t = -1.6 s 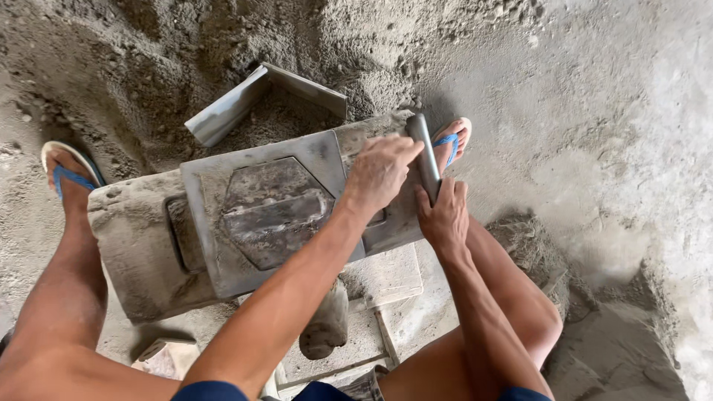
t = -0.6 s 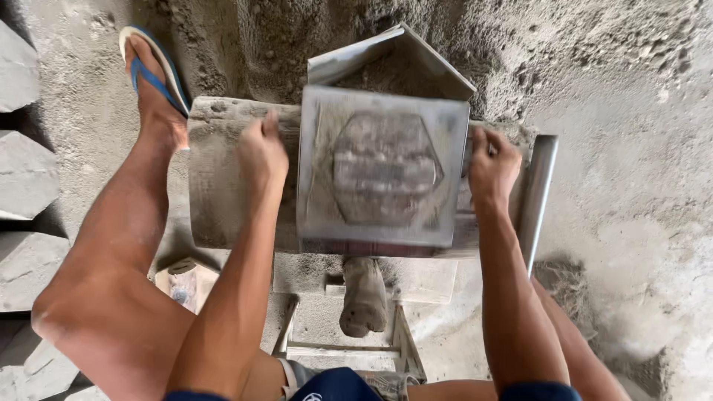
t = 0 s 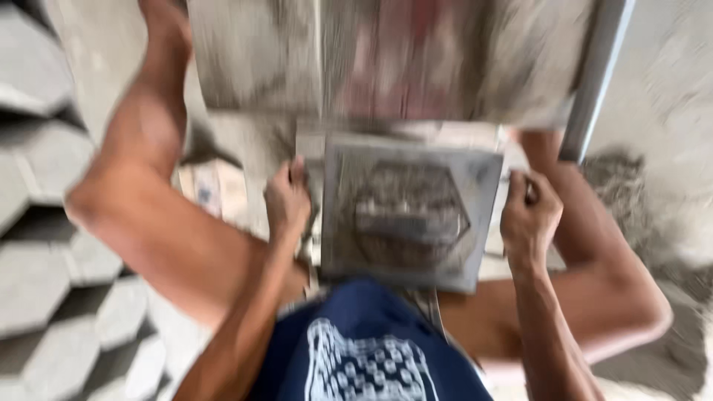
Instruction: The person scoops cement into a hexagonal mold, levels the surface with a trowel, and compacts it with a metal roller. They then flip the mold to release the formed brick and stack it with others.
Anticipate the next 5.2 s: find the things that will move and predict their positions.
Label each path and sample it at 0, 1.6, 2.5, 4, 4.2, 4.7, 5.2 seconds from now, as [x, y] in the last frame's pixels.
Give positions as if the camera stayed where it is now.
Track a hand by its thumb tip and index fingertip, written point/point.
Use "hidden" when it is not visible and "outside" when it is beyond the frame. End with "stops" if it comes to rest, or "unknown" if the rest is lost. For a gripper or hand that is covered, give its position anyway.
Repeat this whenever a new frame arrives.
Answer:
square metal mold with hexagonal cavity: [408, 214] [386, 186] stops
hexagonal metal press lid with handle: [409, 217] [329, 162] [394, 202] [225, 60] stops
left hand: [295, 165]/[302, 187] outside [398, 267]/[390, 215] [458, 11]/outside outside [362, 80]/[375, 55] [311, 169]/[358, 161]
right hand: [520, 177]/[514, 175] [173, 130]/[154, 124] [410, 263]/[411, 216] [464, 124]/[455, 99] [484, 50]/[478, 32] [487, 94]/[505, 46] [479, 183]/[445, 166]

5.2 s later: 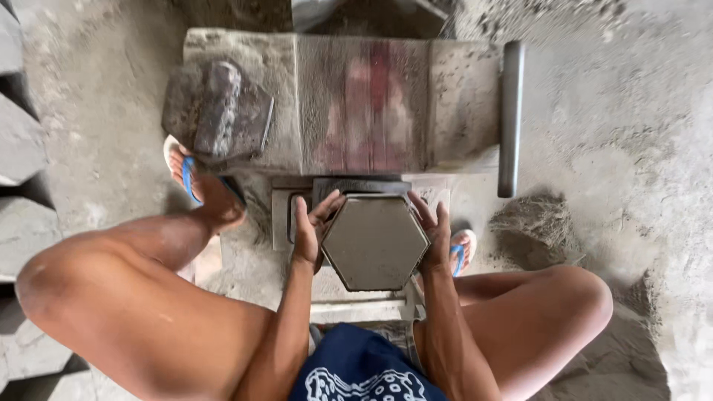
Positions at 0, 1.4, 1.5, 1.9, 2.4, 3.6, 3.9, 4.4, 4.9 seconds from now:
hexagonal cement brick: [374, 242] hidden hidden hidden hidden outside outside outside outside
dark hexagonal base plate: [374, 245] hidden hidden hidden hidden outside outside hidden hidden

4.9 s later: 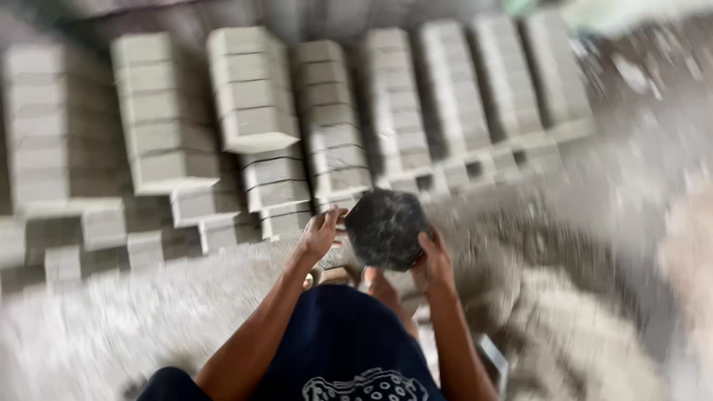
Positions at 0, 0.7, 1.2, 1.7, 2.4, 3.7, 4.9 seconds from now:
square metal mold with hexagonal cavity: hidden [407, 392] [407, 392] [407, 392] [407, 392] [472, 397] [472, 379]
dark hexagonal base plate: [387, 229] outside outside [467, 388] [465, 380] stops
metal scraper plate: hidden [504, 332] [504, 332] [504, 332] [504, 332] [504, 332] [534, 325]
metal scraper plate: hidden [519, 371] [519, 371] [519, 371] [519, 371] [519, 371] [544, 378]
left hand: [332, 205]/[344, 208] outside outside [485, 382]/[478, 372] [443, 400]/[443, 398] [463, 353]/[462, 347] [531, 329]/[529, 327]
right hand: [416, 227]/[424, 218] outside outside outside outside outside [545, 388]/[550, 384]

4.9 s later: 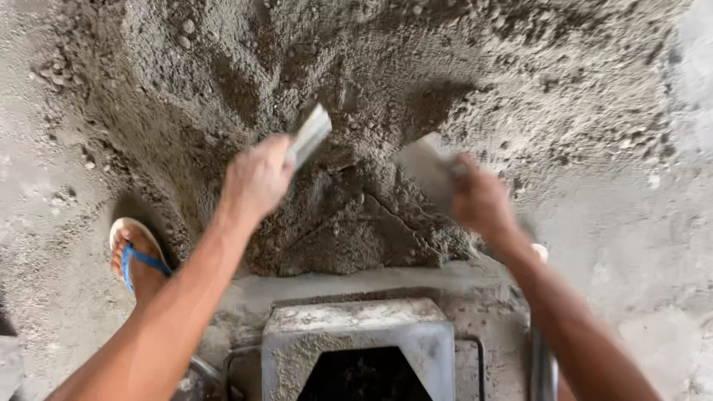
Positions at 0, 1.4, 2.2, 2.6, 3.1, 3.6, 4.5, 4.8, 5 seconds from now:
metal scraper plate: [303, 141] [291, 183] [273, 304] [305, 309] [303, 327] [350, 273] [336, 205] stops
metal scraper plate: [432, 169] [418, 185] outside outside outside outside [404, 190] stops
left hand: [297, 165]/[301, 161] [283, 225]/[290, 238] outside outside outside outside/[313, 370] [300, 239]/[294, 246] [235, 365]/[231, 366] [214, 395]/[209, 391]
right hand: [448, 186]/[447, 164] [409, 202]/[404, 203] outside outside outside outside [466, 260]/[462, 248] [475, 391]/[462, 378] [474, 397]/[469, 388]

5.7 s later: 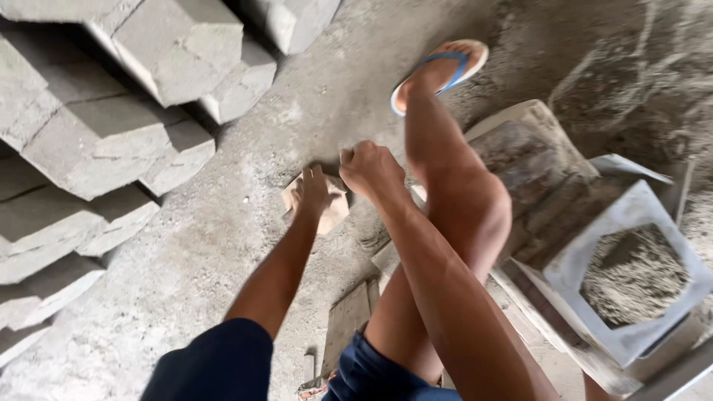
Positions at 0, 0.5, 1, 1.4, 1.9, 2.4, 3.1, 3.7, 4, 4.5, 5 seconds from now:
steel roller rod: outside outside outside [709, 400] outside outside [663, 371] [681, 393] [660, 357] [653, 347] [653, 347]
hexagonal wooden tamper block: [316, 202] [448, 164] outside outside outside outside outside outside outside outside [317, 151]
left hand: [338, 195]/[322, 167] [452, 159]/[421, 106] outside outside [695, 351]/outside [629, 285]/[669, 258] [650, 290]/[689, 267] [708, 358]/outside [691, 344]/outside [708, 328]/outside [338, 144]/[323, 107]
right hand: [346, 157]/[353, 168] [622, 130]/[578, 157] outside outside outside outside outside/[701, 357] outside outside outside [365, 131]/[372, 106]

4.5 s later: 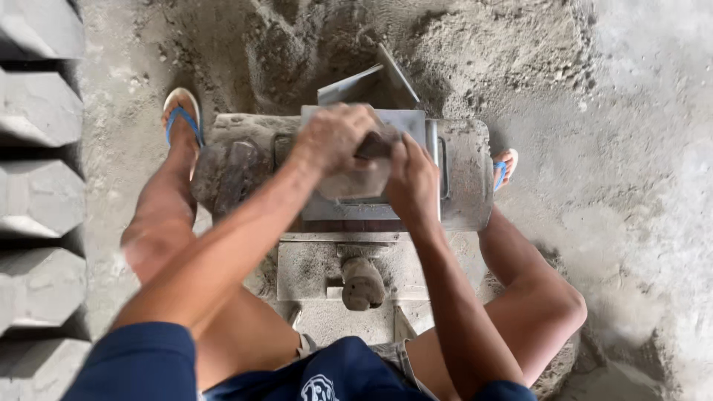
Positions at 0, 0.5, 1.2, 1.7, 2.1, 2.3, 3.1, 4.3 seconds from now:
hexagonal wooden tamper block: [356, 156] [140, 255] [195, 298] stops
rectangular metal trowel blade: hidden hidden hidden hidden [577, 332] [584, 319] [519, 327] [479, 124]
left hand: [370, 164]/[363, 132] [51, 286]/[11, 278] [138, 147]/[120, 127] [368, 148]/[340, 118] [627, 245]/[615, 245] [652, 323]/[651, 320] [657, 315]/[644, 309] [324, 137]/[328, 116]
right hand: [394, 146]/[392, 139] [13, 277]/[19, 255] [295, 195]/[308, 174] [462, 154]/[462, 135] [611, 321]/[626, 329] [564, 326]/[561, 331] [521, 306]/[511, 314] [464, 161]/[472, 140]

